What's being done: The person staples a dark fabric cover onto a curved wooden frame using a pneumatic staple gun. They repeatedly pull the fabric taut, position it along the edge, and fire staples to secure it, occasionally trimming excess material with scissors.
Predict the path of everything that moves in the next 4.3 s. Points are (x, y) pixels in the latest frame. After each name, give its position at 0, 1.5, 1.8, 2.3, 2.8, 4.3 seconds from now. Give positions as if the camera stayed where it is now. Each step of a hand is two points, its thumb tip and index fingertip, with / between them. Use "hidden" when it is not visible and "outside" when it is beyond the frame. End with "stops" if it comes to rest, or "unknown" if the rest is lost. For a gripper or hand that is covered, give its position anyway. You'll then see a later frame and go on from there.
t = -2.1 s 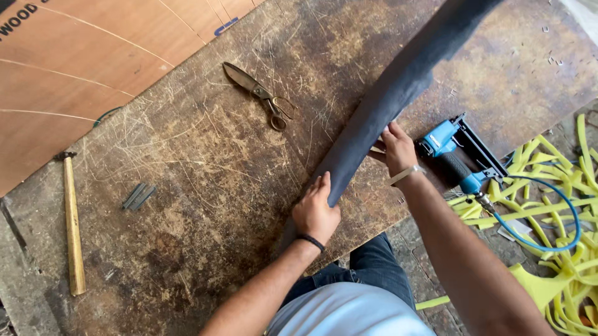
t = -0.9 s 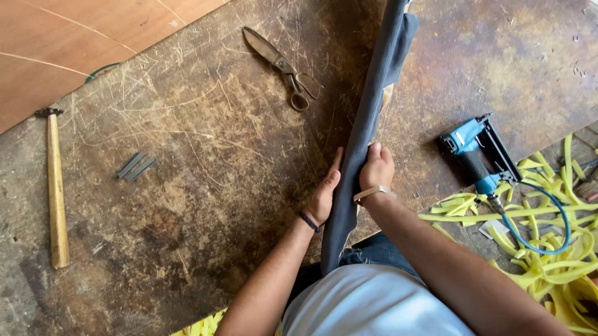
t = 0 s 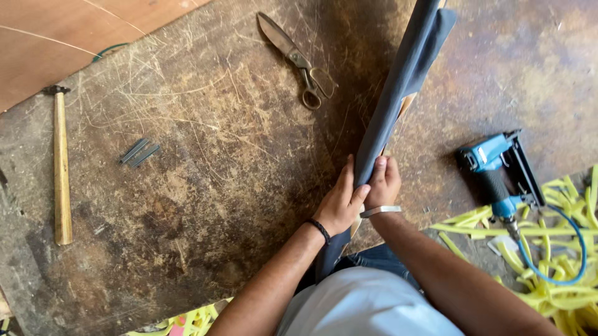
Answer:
curved wooden frame with dark fabric cover: (402, 79) (399, 72) (389, 94) (394, 97) (386, 90) (427, 76)
blue pneumatic staple gun: (497, 168) (397, 170) (386, 190) (392, 197) (377, 213) (467, 170)
strip of metal staples: (146, 156) (146, 156) (146, 156) (146, 156) (146, 156) (326, 165)
left hand: (370, 176)/(351, 139) (350, 178)/(341, 130) (317, 206)/(322, 175) (341, 210)/(332, 169) (343, 217)/(324, 170) (309, 123)/(312, 111)
right hand: (382, 150)/(374, 155) (386, 187)/(397, 173) (381, 203)/(385, 187) (382, 208)/(388, 191) (374, 225)/(381, 207) (474, 170)/(443, 160)

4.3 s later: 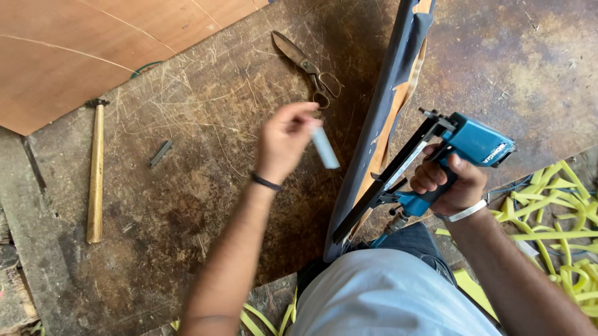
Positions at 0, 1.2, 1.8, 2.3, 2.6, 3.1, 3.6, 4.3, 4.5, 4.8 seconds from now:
curved wooden frame with dark fabric cover: (397, 79) (397, 79) (395, 89) (394, 91) (391, 99) (390, 99) (390, 102) (404, 57) (405, 49) (407, 38)
blue pneumatic staple gun: (448, 157) (467, 165) (388, 204) (382, 209) (386, 195) (378, 222) (373, 246) (495, 133) (488, 124) (551, 101)
left hand: (311, 122)/(313, 110) (359, 147)/(384, 158) (315, 189)/(333, 173) (346, 202)/(339, 165) (344, 206)/(335, 166) (352, 227)/(332, 177) (337, 246)/(325, 197) (335, 236)/(325, 192) (328, 233)/(321, 189) (313, 229)/(313, 188)
right hand: (456, 158)/(430, 152) (428, 145)/(399, 139) (387, 214)/(398, 204) (382, 217)/(391, 204) (386, 198)/(396, 188) (379, 226)/(391, 219) (382, 252)/(383, 236) (472, 153)/(483, 124) (468, 141)/(474, 117) (435, 18)/(406, 5)

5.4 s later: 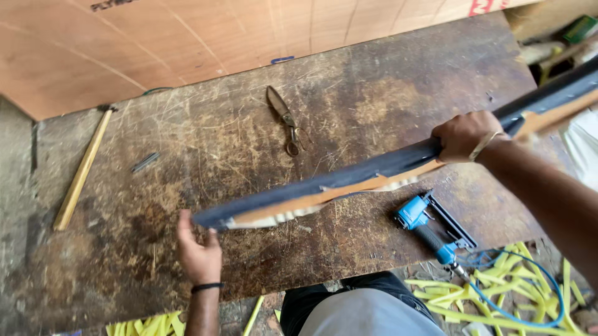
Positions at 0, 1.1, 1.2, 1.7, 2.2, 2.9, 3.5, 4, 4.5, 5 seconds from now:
curved wooden frame with dark fabric cover: (430, 154) (388, 148) (365, 132) (338, 171) (382, 191) (394, 176) (385, 180) (385, 175) (390, 176) (391, 172)
blue pneumatic staple gun: (430, 224) (430, 224) (430, 224) (430, 224) (430, 224) (430, 224) (440, 212) (466, 204) (547, 177) (532, 179)
left hand: (214, 232)/(191, 212) (309, 196)/(301, 178) (263, 199)/(254, 175) (250, 231)/(257, 173) (411, 204)/(422, 149) (474, 136)/(470, 139) (459, 161)/(481, 139) (460, 159)/(483, 141) (458, 158)/(484, 141) (455, 174)/(482, 134)
right hand: (440, 159)/(441, 148) (527, 62)/(502, 60) (458, 86)/(439, 81) (358, 172)/(331, 157) (389, 203)/(405, 193) (446, 166)/(464, 152) (421, 208)/(424, 209) (436, 226)/(443, 216) (481, 196)/(481, 189) (477, 194)/(477, 188)

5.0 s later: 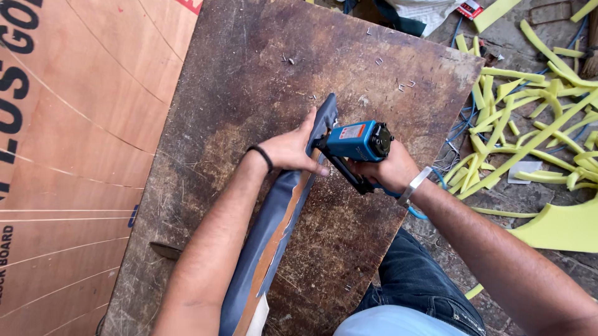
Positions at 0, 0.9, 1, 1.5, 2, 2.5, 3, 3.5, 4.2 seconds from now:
blue pneumatic staple gun: (355, 147) (335, 205) (335, 205) (336, 201) (350, 152) (340, 165) (329, 212) (322, 227) (340, 184)
left hand: (324, 173)/(307, 104) (250, 148)/(277, 142) (258, 149)/(287, 136) (302, 177)/(295, 137) (298, 175)/(297, 130) (305, 194)/(289, 127) (283, 206)/(272, 197) (255, 178)/(273, 158) (282, 194)/(271, 160)
right hand: (357, 171)/(354, 162) (339, 226)/(332, 208) (337, 228)/(329, 207) (339, 222)/(333, 200) (352, 176)/(348, 163) (343, 186)/(340, 172) (330, 231)/(324, 214) (326, 240)/(319, 216) (353, 200)/(356, 172)

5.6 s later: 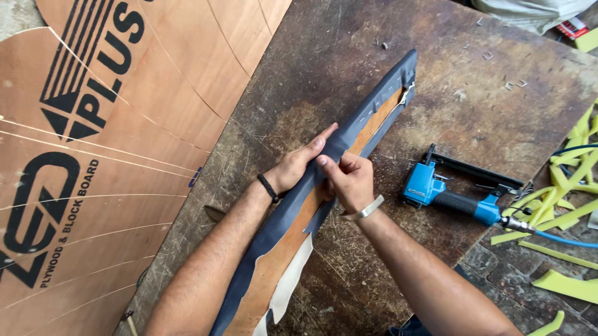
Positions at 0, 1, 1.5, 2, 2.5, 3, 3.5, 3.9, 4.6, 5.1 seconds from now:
curved wooden frame with dark fabric cover: (276, 243) (286, 239) (284, 241) (285, 240) (289, 237) (288, 246) (281, 253) (287, 249) (291, 267) (291, 247)
blue pneumatic staple gun: (450, 189) (450, 189) (438, 184) (405, 143) (398, 162) (388, 180) (361, 234) (362, 236) (367, 239) (367, 247)
left hand: (318, 138)/(333, 124) (342, 156)/(350, 112) (337, 166)/(345, 115) (338, 165)/(349, 113) (339, 169)/(348, 110) (332, 221)/(331, 130) (280, 197)/(310, 166) (317, 208)/(317, 161) (314, 193)/(309, 197) (299, 178)/(320, 147)
right hand: (322, 157)/(326, 175) (361, 153)/(352, 165) (429, 204)/(432, 162) (399, 165)/(399, 155) (389, 184)/(386, 172) (382, 205)/(378, 186) (364, 256)/(357, 233) (359, 255)/(355, 230) (361, 255)/(358, 229) (357, 259)/(354, 234)

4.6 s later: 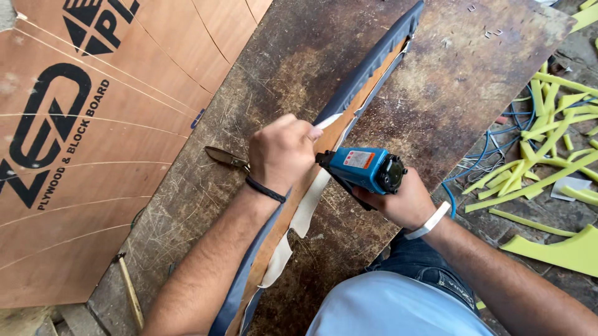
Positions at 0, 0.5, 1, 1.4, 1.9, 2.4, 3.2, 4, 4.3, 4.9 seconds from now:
curved wooden frame with dark fabric cover: (288, 201) (287, 184) (288, 180) (288, 180) (283, 184) (287, 184) (285, 201) (272, 224) (276, 218) (263, 232)
blue pneumatic staple gun: (363, 172) (363, 178) (373, 145) (380, 127) (363, 158) (341, 196) (345, 203) (329, 235) (335, 215) (306, 257)
left hand: (314, 129)/(309, 134) (302, 111)/(321, 90) (320, 139)/(324, 90) (317, 144)/(322, 86) (311, 169)/(308, 106) (302, 174)/(303, 124) (302, 188)/(300, 123) (290, 196)/(286, 145) (291, 194)/(288, 139) (285, 261)/(262, 177)
right hand: (354, 192)/(352, 169) (350, 195)/(349, 173) (372, 171)/(369, 143) (371, 151)/(368, 133) (359, 181)/(356, 157) (345, 212)/(343, 187) (345, 209)/(345, 177) (338, 234)/(339, 201) (341, 213)/(344, 183) (325, 250)/(322, 224)

